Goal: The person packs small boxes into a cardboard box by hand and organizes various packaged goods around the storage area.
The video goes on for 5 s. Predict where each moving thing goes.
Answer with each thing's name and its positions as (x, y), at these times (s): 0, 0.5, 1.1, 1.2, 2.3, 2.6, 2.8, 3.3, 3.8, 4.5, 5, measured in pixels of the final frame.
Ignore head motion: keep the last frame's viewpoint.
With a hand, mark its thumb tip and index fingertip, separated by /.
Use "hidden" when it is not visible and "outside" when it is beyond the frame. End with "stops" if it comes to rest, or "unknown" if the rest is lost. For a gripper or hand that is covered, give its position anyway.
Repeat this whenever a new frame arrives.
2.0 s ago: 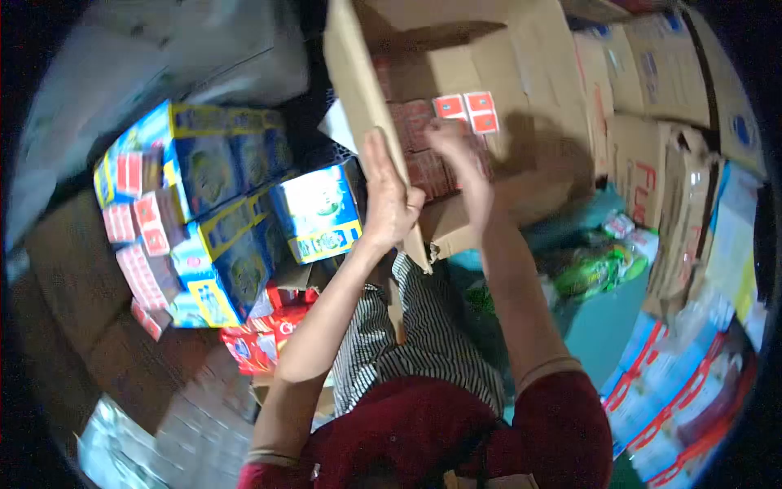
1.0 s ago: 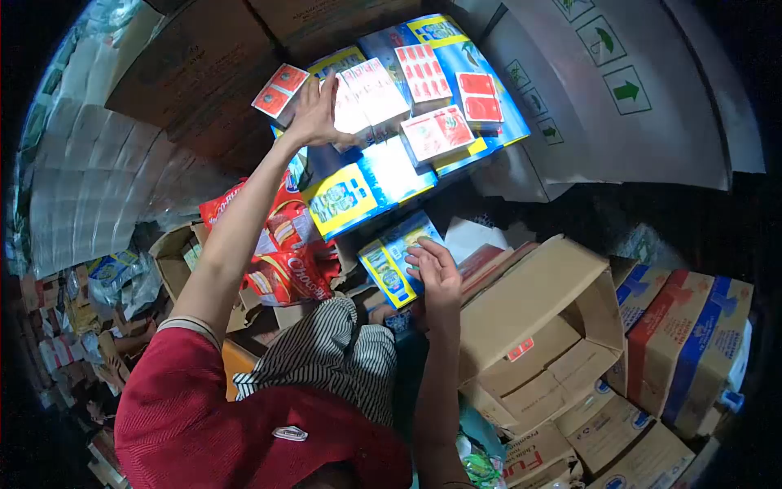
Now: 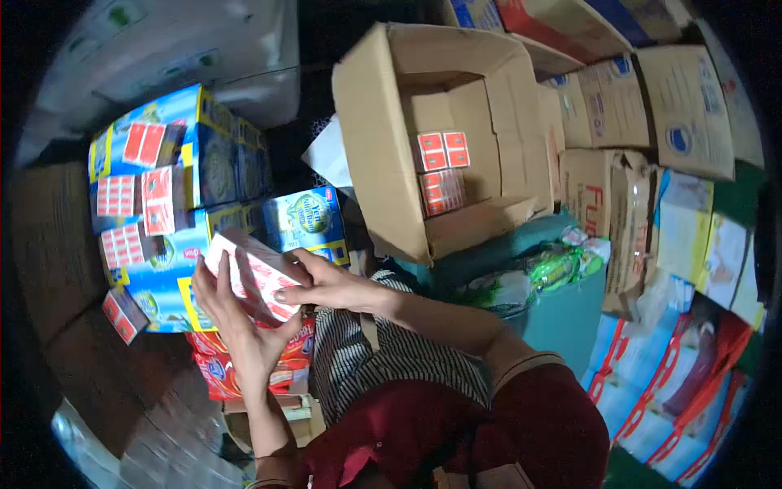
red and white striped pack: (254, 276) (473, 115) (409, 104) (405, 105) (396, 111) stops
red pack with two panels: (123, 314) (123, 314) (123, 314) (123, 314) (123, 314) (123, 314) (123, 314) (124, 313) (191, 300) (304, 219) (515, 127)
left hand: (294, 306)/(221, 256) (430, 168)/(391, 119) (409, 140)/(413, 93) (409, 139)/(413, 92) (409, 140)/(408, 91) (403, 137)/(370, 102) (250, 209)/(205, 191) (138, 318)/(120, 325) (210, 308)/(175, 317) (342, 272)/(263, 233) (432, 157)/(400, 109)
right hand: (282, 296)/(282, 261) (491, 138)/(481, 124) (415, 105)/(415, 117) (415, 106)/(416, 115) (416, 114)/(415, 102) (442, 117)/(439, 110) (378, 144)/(358, 133) (234, 296)/(224, 295) (225, 289)/(224, 271) (319, 253)/(330, 203) (521, 149)/(532, 141)

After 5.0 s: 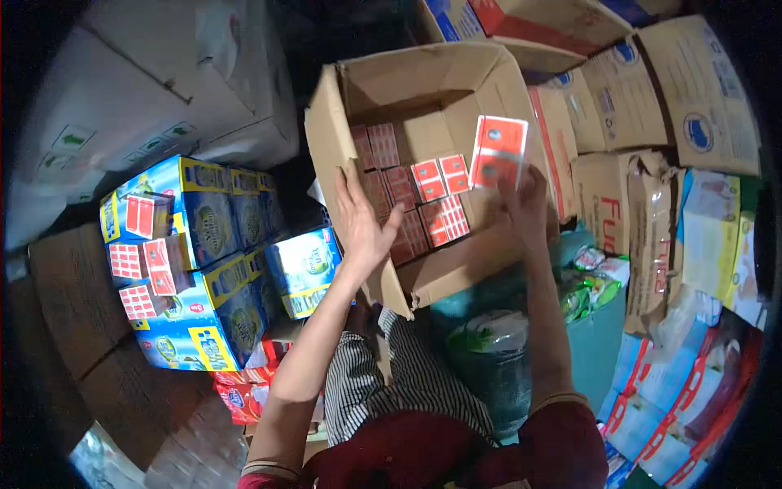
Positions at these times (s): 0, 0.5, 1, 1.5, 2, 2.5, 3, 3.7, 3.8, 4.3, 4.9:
red pack with two panels: (499, 153) (428, 128) (415, 143) stops
red and white striped pack: (138, 302) (138, 302) (138, 302) (138, 302) (138, 302) (138, 302) (140, 296) (143, 295) (143, 298) (214, 341) (350, 218)
right hand: (502, 183)/(519, 168) (434, 129)/(435, 133) (422, 141)/(422, 142) (413, 161)/(413, 151) (375, 202)/(373, 178) (240, 343)/(228, 335) (239, 337)/(231, 329) (255, 340)/(250, 334) (258, 338)/(251, 333) (264, 339)/(257, 321) (375, 259)/(381, 217)

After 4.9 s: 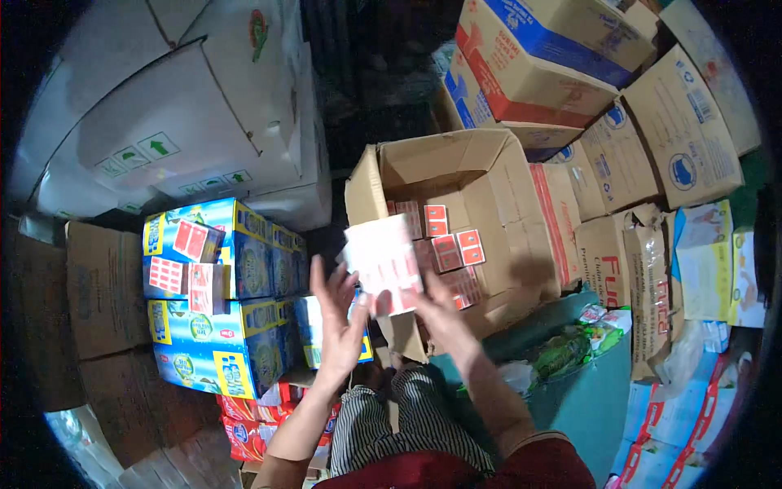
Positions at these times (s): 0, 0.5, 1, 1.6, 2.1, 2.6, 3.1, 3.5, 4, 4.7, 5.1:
red and white striped pack: (384, 265) (497, 238) (468, 207) (462, 200) stops
red pack with two panels: (205, 289) (205, 289) (205, 289) (205, 289) (205, 289) (205, 289) (204, 280) (224, 312) (328, 304) (486, 231) (477, 217)
left hand: (369, 298)/(317, 260) (409, 280)/(405, 237) (411, 277)/(411, 233) unknown
right hand: (402, 294)/(407, 267) (501, 253)/(499, 246) (477, 214)/(474, 217) (475, 225)/(473, 223) (452, 239)/(452, 234) (376, 266)/(371, 261) (282, 334)/(278, 330) (281, 339)/(277, 325) (328, 333)/(343, 295) (490, 228)/(487, 224) (478, 216)/(479, 221)

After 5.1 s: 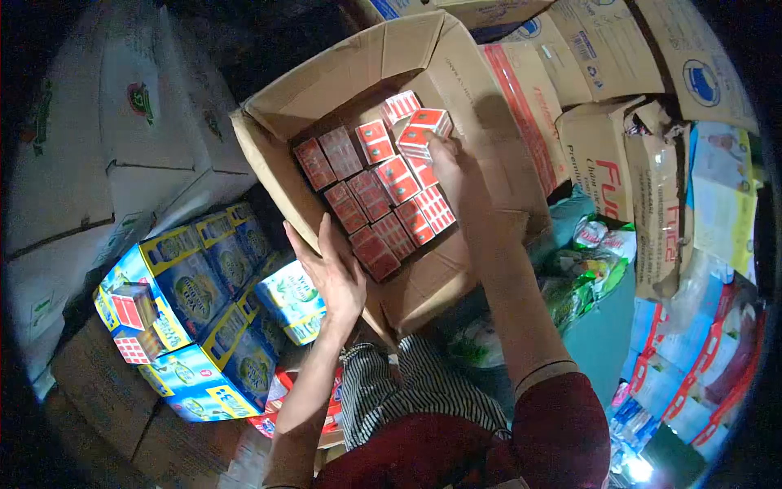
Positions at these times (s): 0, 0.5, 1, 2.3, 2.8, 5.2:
open brown cardboard box: (393, 169) (386, 164) (383, 166) (377, 160) (387, 167) (398, 369)
red and white striped pack: (401, 106) (401, 106) (401, 106) (411, 123) stops
red pack with two panels: (424, 133) (380, 141) stops
right hand: (426, 133)/(429, 138) (387, 141)/(396, 134) (396, 152)/(400, 143) (412, 152)/(414, 131) (404, 166)/(408, 147) outside

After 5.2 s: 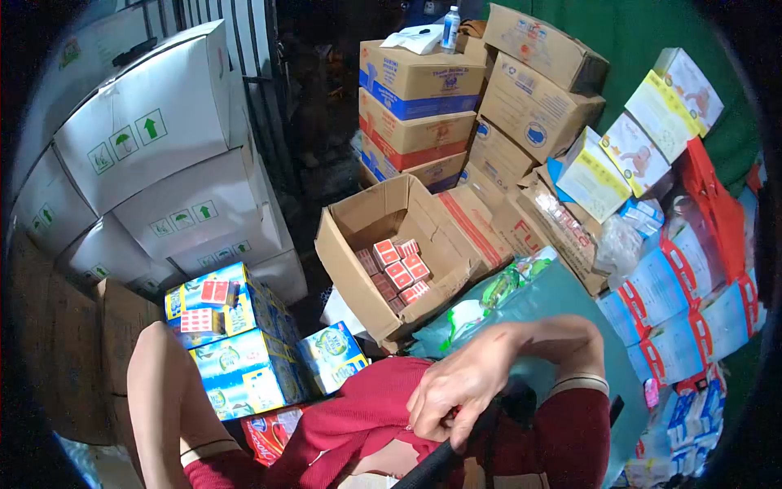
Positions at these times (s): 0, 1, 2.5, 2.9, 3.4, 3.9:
open brown cardboard box: (397, 259) (397, 259) (417, 250) (415, 243) stops
left hand: outside outside (403, 324)/(394, 298) (406, 338)/(394, 306) stops
right hand: (465, 452)/(452, 428) (478, 427)/(467, 419) (449, 298)/(444, 280) (443, 304)/(444, 293) stops

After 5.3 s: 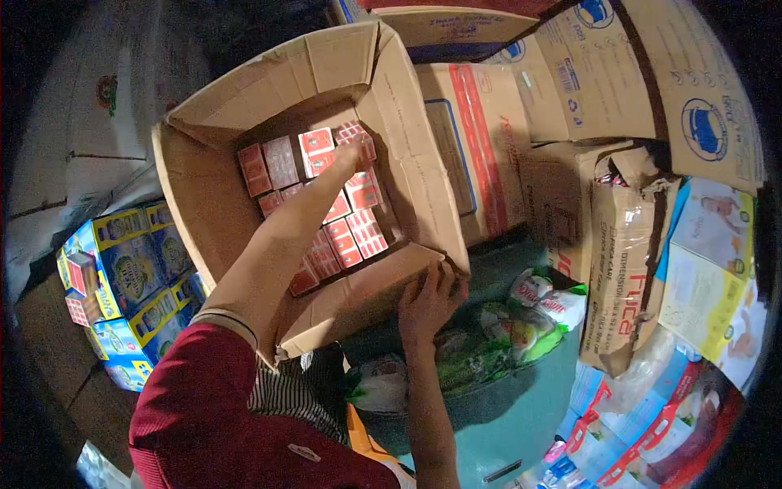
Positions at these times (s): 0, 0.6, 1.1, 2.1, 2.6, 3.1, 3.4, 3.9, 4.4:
plain red pack with white borders: (79, 275) (79, 275) (79, 275) (79, 275) (79, 275) (79, 268) (87, 267) (301, 313) (310, 216)
left hand: (361, 133)/(365, 144) (355, 142)/(354, 146) (355, 166)/(350, 166) (358, 200)/(361, 193) (121, 279)/(102, 252) (87, 250)/(75, 268) (79, 277)/(83, 269) (314, 369)/(255, 314) (203, 224)/(161, 188)
right hand: (419, 280)/(438, 262) (419, 278)/(438, 260) (417, 278)/(435, 259) (418, 275)/(435, 261) (379, 264)/(393, 238) (234, 310)/(231, 277) (254, 312)/(255, 288) (304, 335)/(316, 291) (309, 230)/(329, 215)

